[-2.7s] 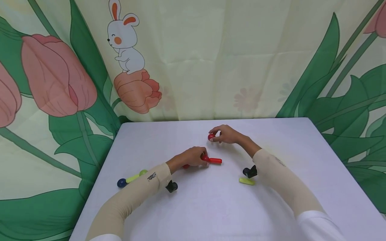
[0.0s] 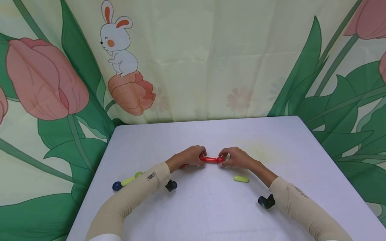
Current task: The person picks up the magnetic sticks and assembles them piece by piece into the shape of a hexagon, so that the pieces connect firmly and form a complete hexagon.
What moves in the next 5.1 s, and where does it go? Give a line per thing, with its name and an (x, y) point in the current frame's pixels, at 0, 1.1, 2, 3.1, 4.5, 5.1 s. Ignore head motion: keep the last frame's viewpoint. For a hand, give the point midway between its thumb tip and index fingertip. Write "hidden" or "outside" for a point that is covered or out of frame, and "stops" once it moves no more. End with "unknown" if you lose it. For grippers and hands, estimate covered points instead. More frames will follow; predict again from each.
yellow-green magnetic stick: (241, 179) (241, 179) (241, 176) (230, 162) stops
chain of magnetic sticks and balls: (182, 167) (159, 168) (160, 168) (160, 168) (179, 165) (170, 167)
left hand: (208, 161) (224, 162) (224, 162) (224, 163) (183, 161) (146, 173)
right hand: (221, 163) (233, 166) (239, 179) (229, 165) (228, 160) (224, 160)

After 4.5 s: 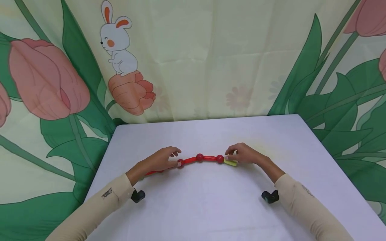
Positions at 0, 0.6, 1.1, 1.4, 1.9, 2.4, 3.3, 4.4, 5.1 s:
red magnetic ball: (220, 159) (220, 159) (220, 159) (221, 160) (224, 161) (221, 162) (220, 162) (216, 168) (214, 169)
yellow-green magnetic stick: (230, 163) (231, 163) (231, 163) (231, 165) (228, 171) (222, 172) (220, 173) (211, 177) (208, 178)
chain of magnetic sticks and balls: (180, 163) (171, 166) (170, 166) (172, 165) (183, 153) (188, 148) stops
left hand: (183, 160) (147, 171) (126, 184) (128, 184) (144, 177) (156, 172) (156, 181) (169, 181) (172, 180)
right hand: (228, 158) (223, 159) (222, 160) (222, 160) (225, 160) (225, 162) (222, 166) (215, 173) (212, 176)

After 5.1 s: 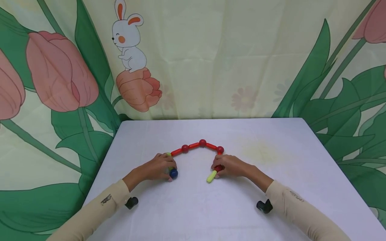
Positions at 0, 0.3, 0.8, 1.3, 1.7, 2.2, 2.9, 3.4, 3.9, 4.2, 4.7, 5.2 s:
yellow-green magnetic stick: (212, 176) (209, 175) (208, 175) (205, 171) (204, 169) (205, 168) (207, 170) (207, 170) (210, 170) stops
left hand: (176, 177) (180, 175) (182, 175) (190, 174) (196, 174) (198, 175) (186, 164) (181, 169) (184, 170) (187, 169) (192, 165) (195, 166)
right hand: (216, 175) (214, 174) (214, 176) (210, 172) (209, 170) (211, 170) (217, 168) (218, 164) (219, 163) (218, 163) (218, 162) (218, 159)

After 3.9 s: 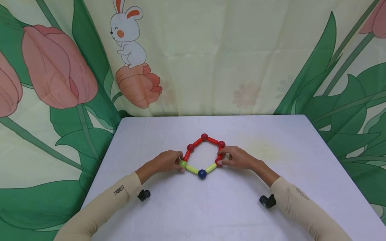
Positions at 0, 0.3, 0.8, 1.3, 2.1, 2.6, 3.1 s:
left hand: (185, 167) (188, 167) (193, 163) (196, 164) stops

